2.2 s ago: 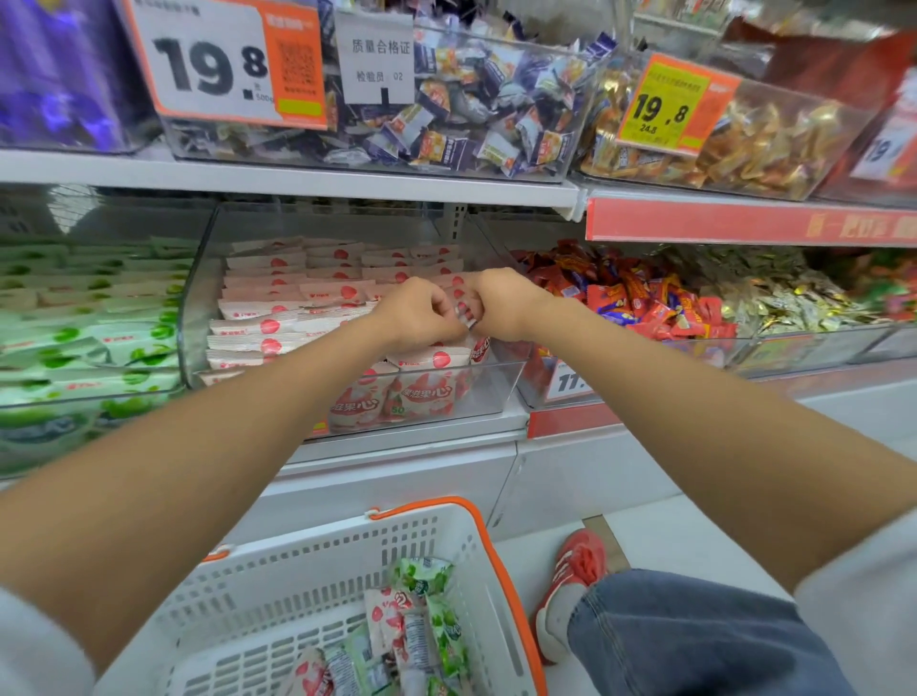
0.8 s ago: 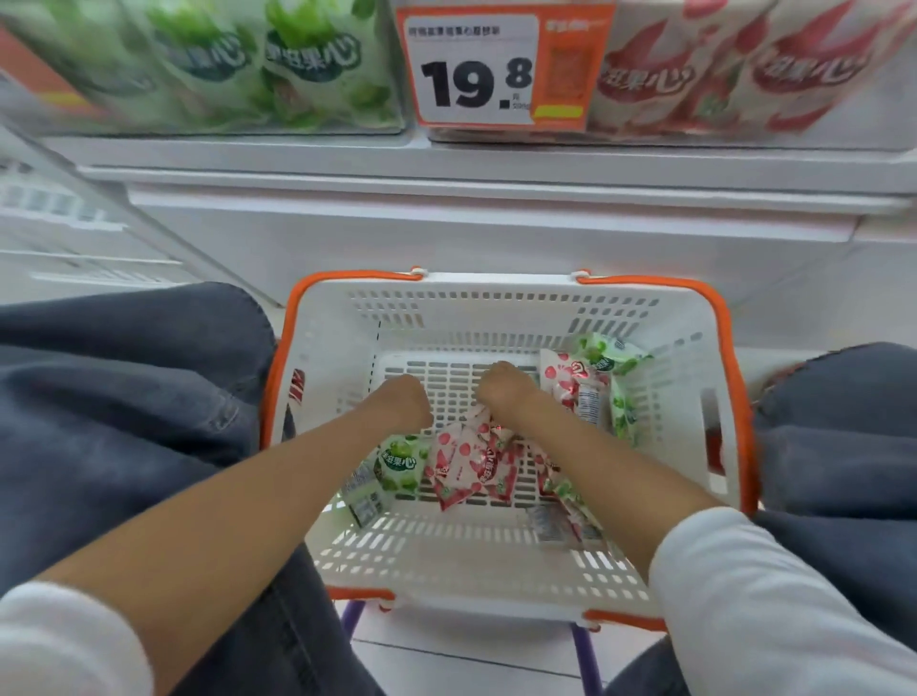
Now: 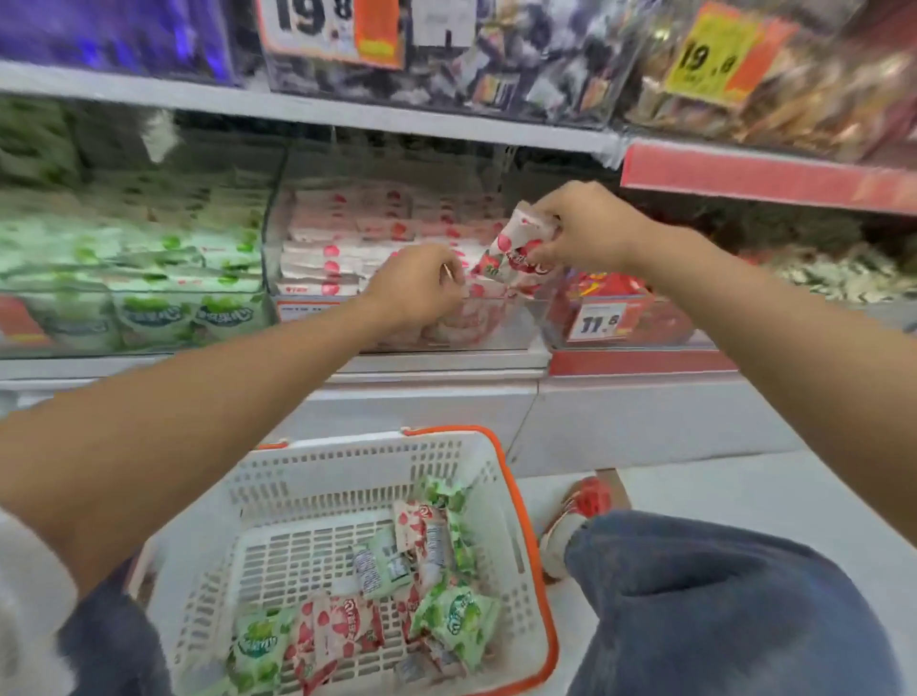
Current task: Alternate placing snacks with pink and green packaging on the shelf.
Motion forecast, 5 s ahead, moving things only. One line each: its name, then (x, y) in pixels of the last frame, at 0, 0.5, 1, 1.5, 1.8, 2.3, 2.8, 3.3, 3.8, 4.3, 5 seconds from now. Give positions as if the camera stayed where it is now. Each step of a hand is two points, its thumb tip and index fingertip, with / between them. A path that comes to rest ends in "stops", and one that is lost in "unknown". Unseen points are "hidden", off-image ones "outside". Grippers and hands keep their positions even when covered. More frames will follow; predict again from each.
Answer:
pink snack packet: (514, 251) (522, 261) (514, 283) (513, 292) (513, 300) (513, 309) stops
pink snack packet: (413, 525) (413, 525) (413, 525) (413, 525) (413, 525) (413, 525) (413, 525) (407, 518) (420, 467) (439, 391) (528, 273)
left hand: (457, 294)/(462, 286) (473, 283)/(470, 292) (482, 278)/(476, 286) (495, 282)/(480, 282) (498, 280)/(491, 282) (490, 273)/(481, 283) (390, 413)/(377, 426) (316, 541)/(304, 557) (322, 560)/(323, 555) (442, 441)/(436, 420) (467, 289)/(449, 288)
right hand: (537, 259)/(561, 252) (547, 248)/(535, 258) (524, 276)/(524, 262) (524, 290)/(527, 263) (523, 292)/(530, 266) (524, 281)/(518, 267) (456, 408)/(452, 420) (415, 544)/(406, 527) (407, 524)/(402, 519) (453, 402)/(459, 384) (540, 270)/(560, 253)

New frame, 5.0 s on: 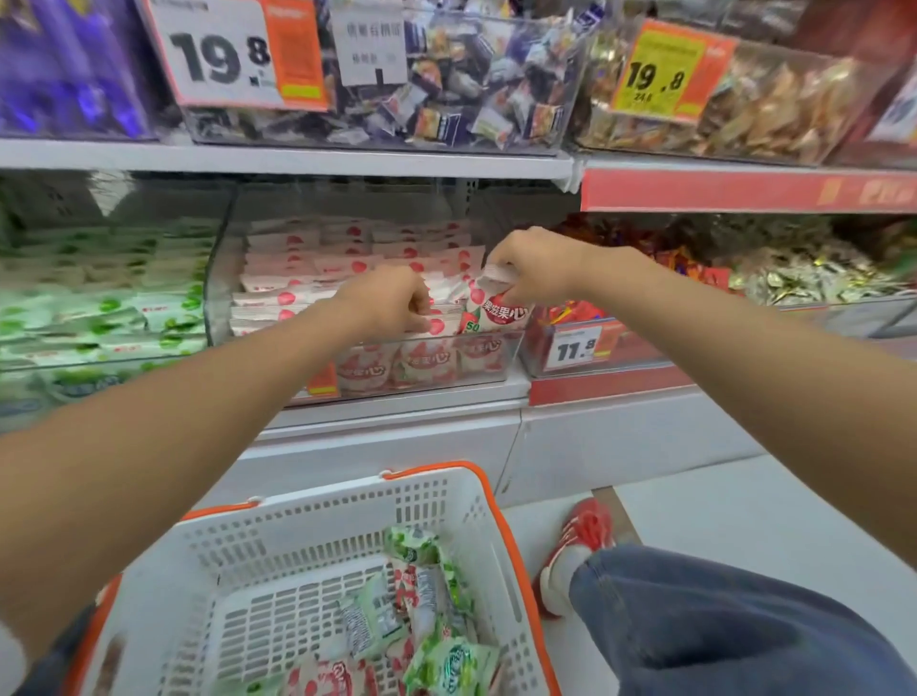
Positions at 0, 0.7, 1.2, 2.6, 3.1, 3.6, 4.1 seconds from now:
pink snack packet: (496, 304) (489, 333) (486, 330) (483, 340) stops
left hand: (433, 327)/(414, 326) (429, 323)/(418, 324) (440, 328)/(426, 328) (470, 328)/(457, 313) (465, 330)/(453, 327) (474, 308)/(449, 323) (461, 290)/(456, 294)
right hand: (507, 301)/(525, 284) (478, 324)/(504, 309) (467, 315)/(490, 324) (502, 307)/(504, 305) (505, 315)/(511, 315) (506, 294)/(493, 298) (490, 288)/(473, 284)

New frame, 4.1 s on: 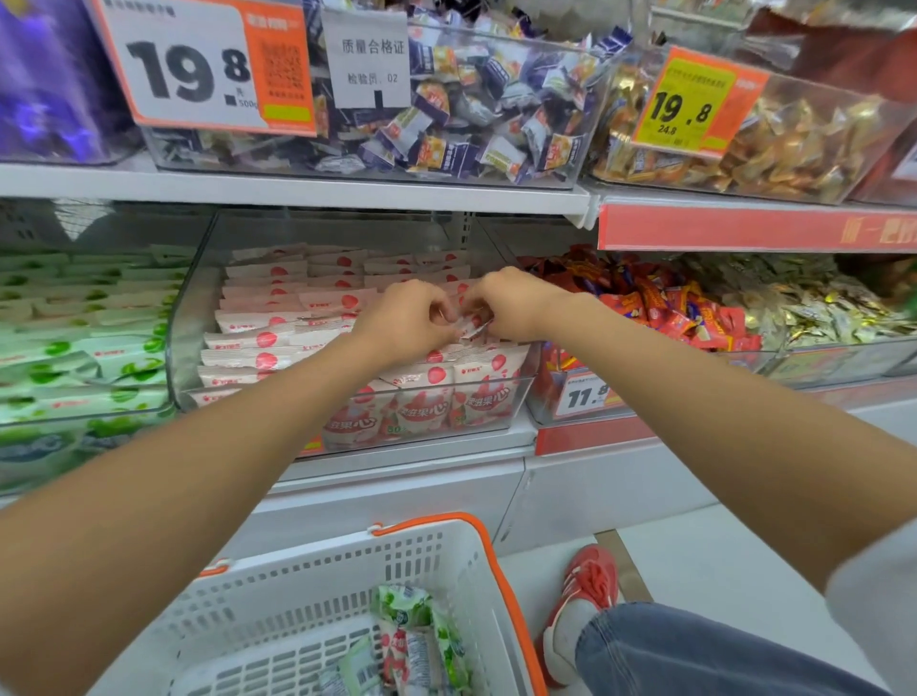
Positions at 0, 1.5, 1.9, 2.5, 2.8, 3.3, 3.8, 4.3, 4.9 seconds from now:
pink snack packet: (418, 660) (418, 660) (391, 647) (341, 623) (294, 568) (266, 512) (262, 472) (268, 286) (268, 210)
left hand: (462, 330)/(457, 334) (283, 618)/(265, 640) (256, 691)/outside (271, 667)/(289, 594) (292, 579)/(290, 592) (263, 444)/(225, 517) (235, 396)/(226, 456) (187, 263)/(181, 289) (207, 269)/(195, 295)
right hand: (494, 326)/(475, 321) (402, 601)/(394, 603) (409, 673)/(406, 681) (354, 603)/(366, 613) (350, 540)/(342, 595) (281, 486)/(282, 475) (284, 508)/(283, 469) (287, 304)/(290, 294) (285, 229)/(285, 216)

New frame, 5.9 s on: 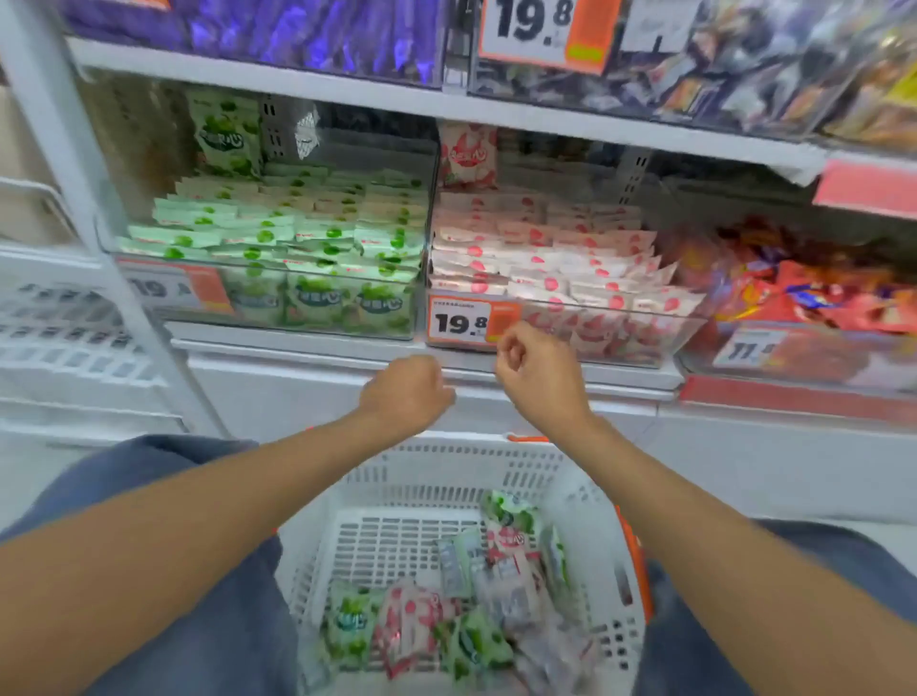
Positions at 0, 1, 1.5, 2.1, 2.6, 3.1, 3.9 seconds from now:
green snack packet: (510, 512) (472, 489) (379, 322) (271, 189) (223, 136) (221, 135) (213, 135)
left hand: (444, 390)/(433, 398) (425, 466)/(402, 501) (353, 291)/(354, 349) (200, 156)/(209, 213) (178, 182)/(187, 216) (174, 183)/(184, 220) (337, 392)/(329, 408)
right hand: (507, 359)/(504, 360) (488, 496)/(488, 481) (374, 279)/(377, 327) (266, 190)/(299, 183) (220, 137)/(253, 134) (221, 137)/(253, 145) (410, 371)/(407, 378)

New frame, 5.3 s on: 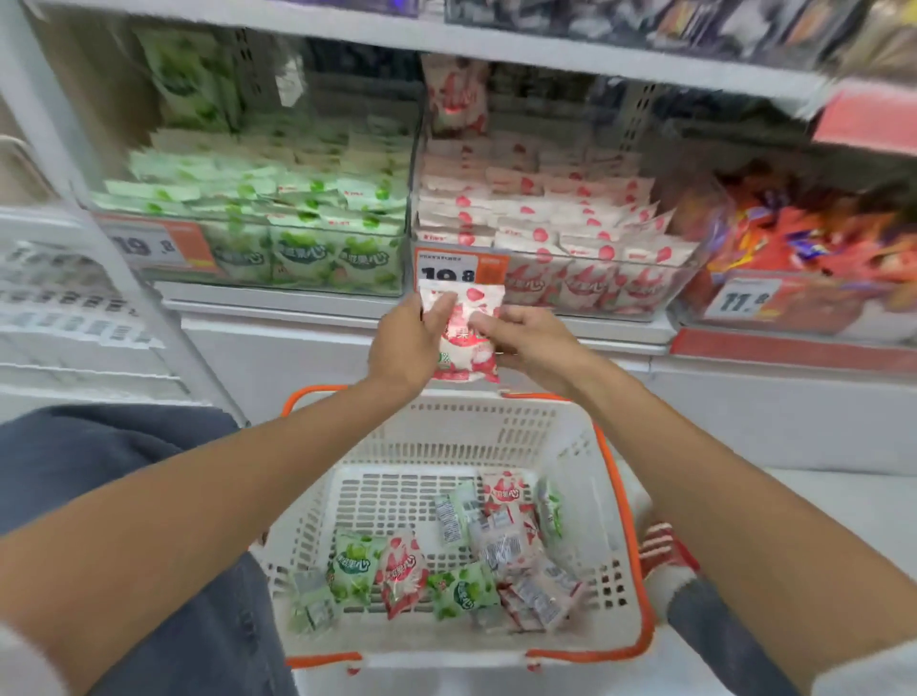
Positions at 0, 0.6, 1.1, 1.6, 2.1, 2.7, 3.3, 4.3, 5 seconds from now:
pink snack packet: (463, 332) (474, 116) (457, 92) (478, 91) (464, 99) (465, 100) (458, 107) stops
pink snack packet: (503, 542) (503, 542) (503, 542) (503, 542) (503, 542) (503, 542) (503, 542) (474, 428) (458, 320)
left hand: (448, 292)/(434, 331) (408, 132)/(400, 168) (410, 136)/(406, 174) (410, 134)/(408, 171) (412, 135)/(408, 171) (411, 134)/(407, 168) (421, 403)/(410, 414) (463, 398)/(435, 434) (432, 280)/(423, 334)
right hand: (468, 328)/(467, 330) (465, 123)/(485, 113) (449, 117)/(476, 90) (456, 113)/(468, 98) (463, 109)/(457, 103) (457, 116)/(494, 104) (502, 398)/(498, 397) (487, 433)/(508, 432) (460, 339)/(461, 320)

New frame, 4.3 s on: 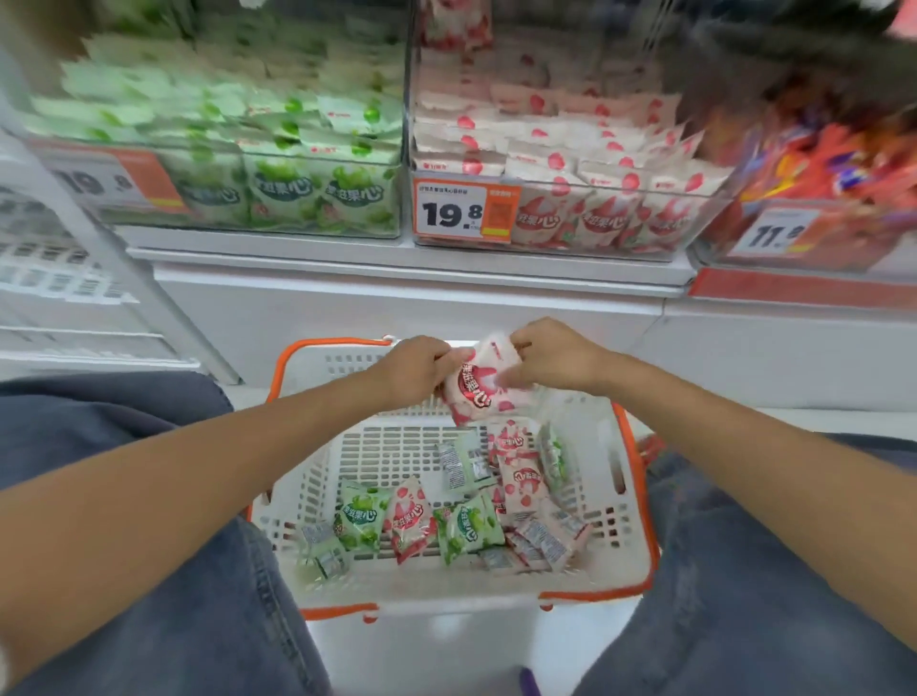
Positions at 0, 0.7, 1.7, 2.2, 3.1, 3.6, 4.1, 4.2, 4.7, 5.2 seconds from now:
pink snack packet: (484, 380) (465, 262) outside (456, 0) (459, 16) stops
pink snack packet: (523, 482) (523, 482) (523, 482) (523, 482) (523, 482) (526, 469) (493, 385) (505, 343) (469, 225) (474, 95)
left hand: (470, 349)/(442, 387) (435, 217)/(426, 279) (408, 47)/(391, 94) (408, 47)/(390, 96) (444, 250)/(432, 267) (426, 408)/(419, 418) (476, 424)/(477, 363) (491, 388)/(490, 349) (466, 241)/(470, 237) (447, 66)/(437, 117)
right hand: (497, 384)/(519, 383) (468, 284)/(468, 262) (454, 3)/outside (457, 3)/outside (497, 222)/(497, 227) (499, 493)/(522, 492) (501, 371)/(486, 384) (508, 314)/(491, 358) (499, 249)/(503, 239) (503, 132)/(505, 141)

